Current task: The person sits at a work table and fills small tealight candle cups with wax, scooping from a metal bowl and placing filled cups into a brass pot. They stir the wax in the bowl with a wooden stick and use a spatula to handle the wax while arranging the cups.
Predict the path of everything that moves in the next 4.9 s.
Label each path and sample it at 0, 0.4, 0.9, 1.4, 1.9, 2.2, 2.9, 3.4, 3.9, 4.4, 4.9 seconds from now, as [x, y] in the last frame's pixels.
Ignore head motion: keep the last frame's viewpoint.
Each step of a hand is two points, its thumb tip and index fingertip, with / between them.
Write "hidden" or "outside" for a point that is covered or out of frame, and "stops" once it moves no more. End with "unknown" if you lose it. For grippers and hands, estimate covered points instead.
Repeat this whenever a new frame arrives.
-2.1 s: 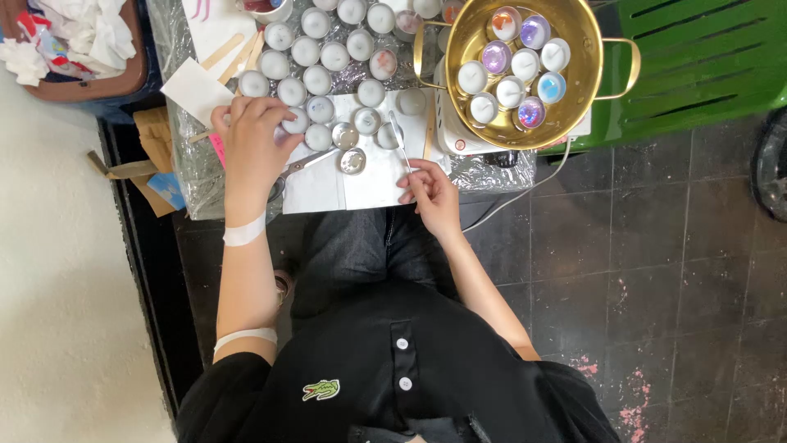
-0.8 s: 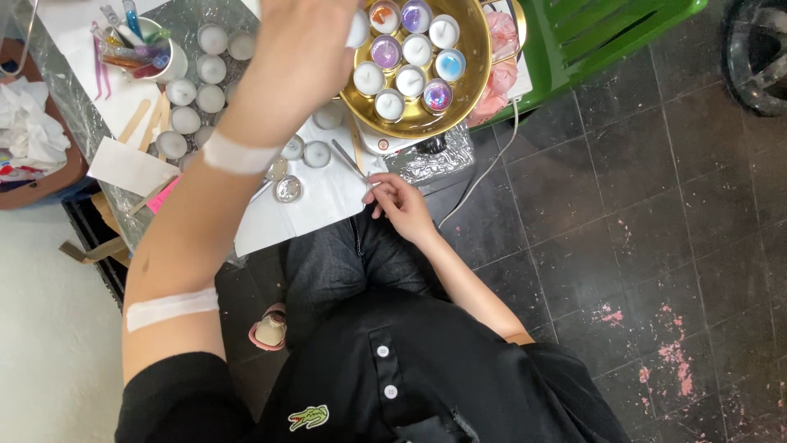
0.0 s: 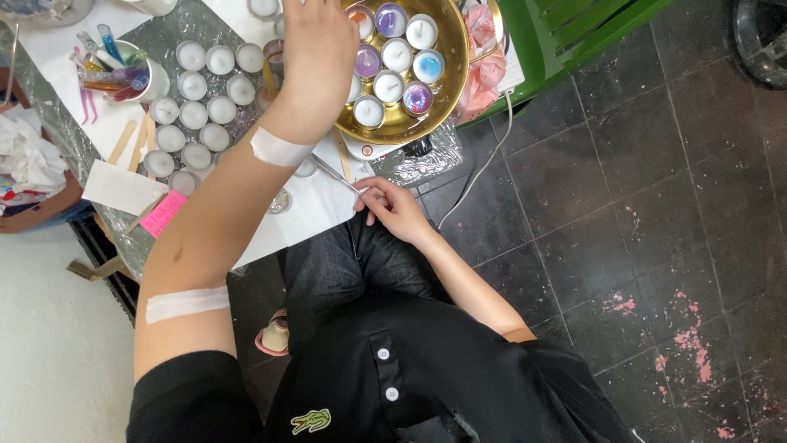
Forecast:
metal tweezers: [334, 174] [336, 173] [338, 150] [340, 118] [344, 69] [346, 72] [341, 50] [347, 47] [297, 150] [263, 221] [277, 200]
left hand: [325, 41]/[327, 29] [215, 110]/[204, 69] [226, 218]/[211, 204] [225, 222]/[212, 209] [206, 225]/[190, 214] [206, 224]/[193, 215] [205, 227]/[192, 218] [206, 227]/[193, 218] [246, 220]/[236, 211] [301, 221]/[303, 213] [294, 211]/[293, 201]
right hand: [364, 198]/[355, 188] [364, 198]/[355, 186] [451, 133]/[448, 130] [408, 56]/[405, 56] [406, 62]/[405, 61] [397, 61]/[397, 62] [387, 32]/[389, 34] [404, 27]/[403, 28] [414, 178]/[410, 169] [322, 223]/[316, 217] [335, 212]/[334, 205]

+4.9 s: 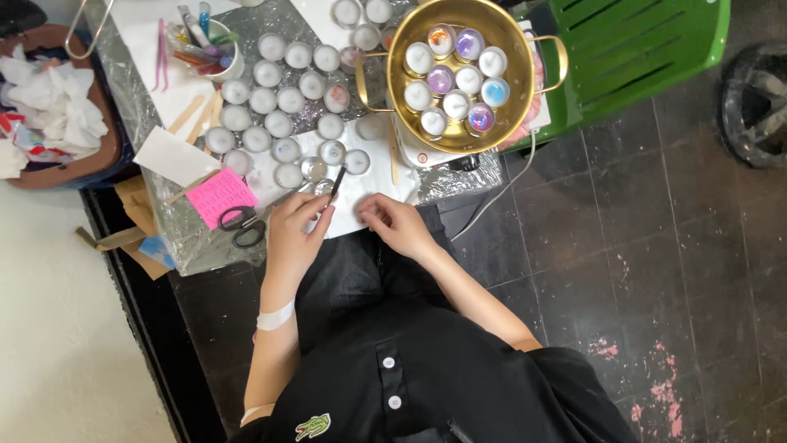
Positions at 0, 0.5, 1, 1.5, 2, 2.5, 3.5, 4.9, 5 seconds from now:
metal tweezers: [334, 190] [315, 193] [326, 205] [319, 202] [288, 216] stops
pink tweezers: [161, 55] [161, 55] [161, 55] [161, 55] [161, 55] [172, 66] [357, 190] [334, 170] [348, 163]
metal melting bowl with wire handle: hidden hidden hidden hidden hidden outside outside [86, 49] [138, 80]
blue silicone spatula: hidden hidden hidden hidden hidden outside hidden [165, 37] [217, 91]
left hand: [331, 208]/[331, 198] [319, 209]/[316, 201] [339, 211]/[340, 206] [329, 209]/[325, 205] [216, 134]/[214, 135] [177, 94]/[168, 96] [249, 182]/[246, 175] [104, 131]/[76, 133] [153, 162]/[123, 168]
right hand: [363, 216]/[362, 210] [365, 213]/[361, 210] [363, 227]/[360, 217] [365, 225]/[360, 212] [365, 223]/[359, 213] [333, 207]/[327, 191] [349, 193]/[350, 201] [327, 191]/[328, 173] [312, 204]/[324, 168]

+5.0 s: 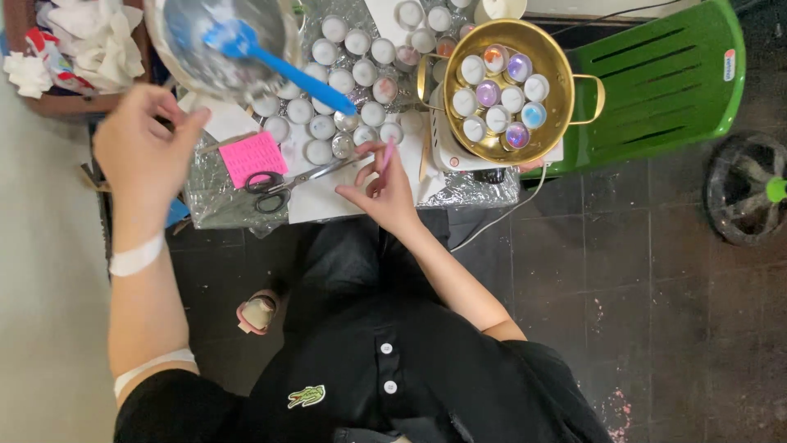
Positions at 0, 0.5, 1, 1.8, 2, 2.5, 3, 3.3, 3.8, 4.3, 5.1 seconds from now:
pink tweezers: [386, 158] [490, 178] [503, 196] [483, 177] [495, 187] [491, 200] [491, 198] [492, 201] [495, 201] stops
metal melting bowl with wire handle: [225, 37] [367, 156] [386, 193] [347, 192] [363, 189] [390, 175] [390, 176] stops
blue silicone spatula: [280, 66] [429, 162] [448, 186] [425, 178] [435, 182] [443, 189] stops
left hand: [202, 119]/[174, 118] [331, 204]/[310, 196] [348, 237]/[332, 227] [308, 238]/[293, 230] [326, 236]/[311, 227] [357, 232]/[346, 217] [336, 189]/[338, 179] [339, 171]/[341, 163] [340, 173]/[341, 171] [331, 184]/[333, 176] [355, 263]/[341, 228]
right hand: [341, 190]/[360, 158] [448, 173]/[466, 168] [467, 189]/[486, 183] [439, 179]/[460, 163] [449, 185]/[472, 175] [457, 193]/[480, 182] [460, 190]/[479, 185] [460, 194]/[481, 185] [462, 194]/[481, 186] stops

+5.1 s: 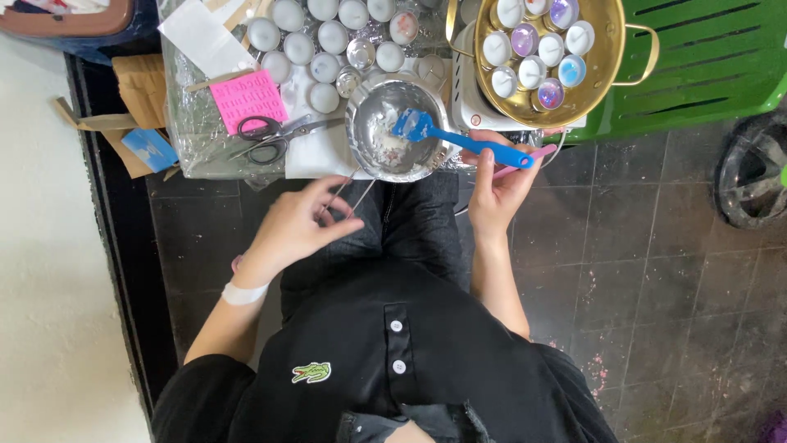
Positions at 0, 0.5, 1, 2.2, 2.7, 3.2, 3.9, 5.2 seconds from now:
pink tweezers: [526, 160] [538, 164] [560, 177] [476, 150] [460, 169] [431, 149] [379, 151] [431, 161]
blue silicone spatula: [464, 141] [468, 141] [468, 156] [239, 44] outside outside outside outside
left hand: [355, 218]/[342, 177] [330, 184]/[329, 149] [372, 174]/[364, 132] [250, 38]/[241, 27] unknown
right hand: [487, 148]/[510, 144] [498, 153]/[534, 137] [516, 171]/[536, 164] [471, 160]/[469, 138] [460, 174]/[454, 153] [432, 160]/[437, 142] [389, 163]/[389, 142] [429, 165]/[434, 150]

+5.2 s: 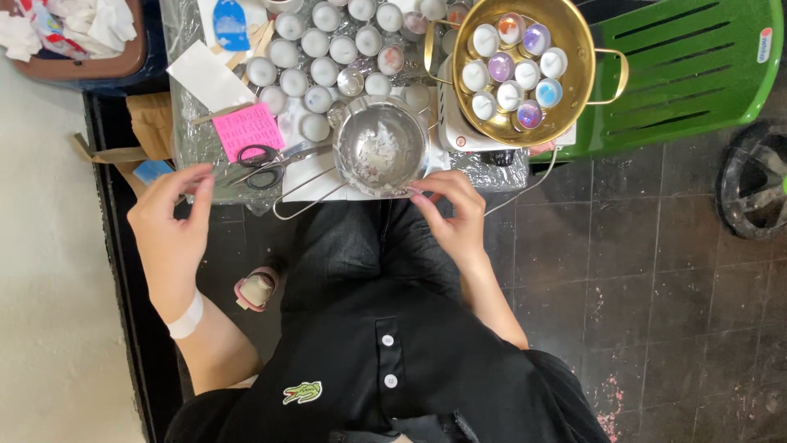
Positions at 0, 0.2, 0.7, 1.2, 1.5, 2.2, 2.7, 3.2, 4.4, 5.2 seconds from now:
metal tweezers: [252, 172] [239, 174] [225, 139] [213, 110] [206, 110] [247, 130] [233, 131] [238, 130] stops
pink tweezers: [413, 191] [421, 188] [420, 186] [417, 197] [421, 198] [410, 180] [425, 190] [422, 186] [411, 157] [597, 79]
left hand: [208, 180]/[203, 171] [214, 176]/[209, 164] [207, 135]/[205, 117] [207, 138]/[199, 123] [190, 139]/[189, 129] [236, 151]/[238, 146] [207, 145]/[205, 145] [219, 140]/[215, 134] [220, 139]/[213, 135] [216, 146]/[212, 137]
right hand: [413, 195]/[415, 181] [414, 195]/[420, 181] [415, 192]/[421, 181] [409, 201]/[415, 189] [410, 205]/[420, 193] [415, 190]/[415, 176] [423, 197]/[421, 179] [424, 192]/[420, 172] [416, 167]/[422, 152] [578, 71]/[601, 65]

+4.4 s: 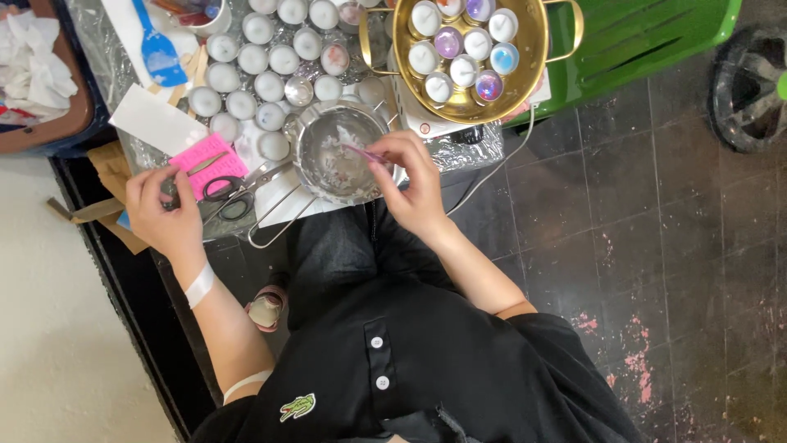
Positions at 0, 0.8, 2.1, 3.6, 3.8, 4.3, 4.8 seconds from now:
pink tweezers: [366, 154] [538, 34] [496, 22] [499, 28] [501, 26] [499, 25] [513, 43]
right hand: [374, 163]/[375, 147] [518, 30]/[538, 18] [483, 30]/[499, 16] [490, 35]/[499, 33] [494, 31]/[506, 23] [493, 31]/[503, 24] [506, 49]/[514, 40]

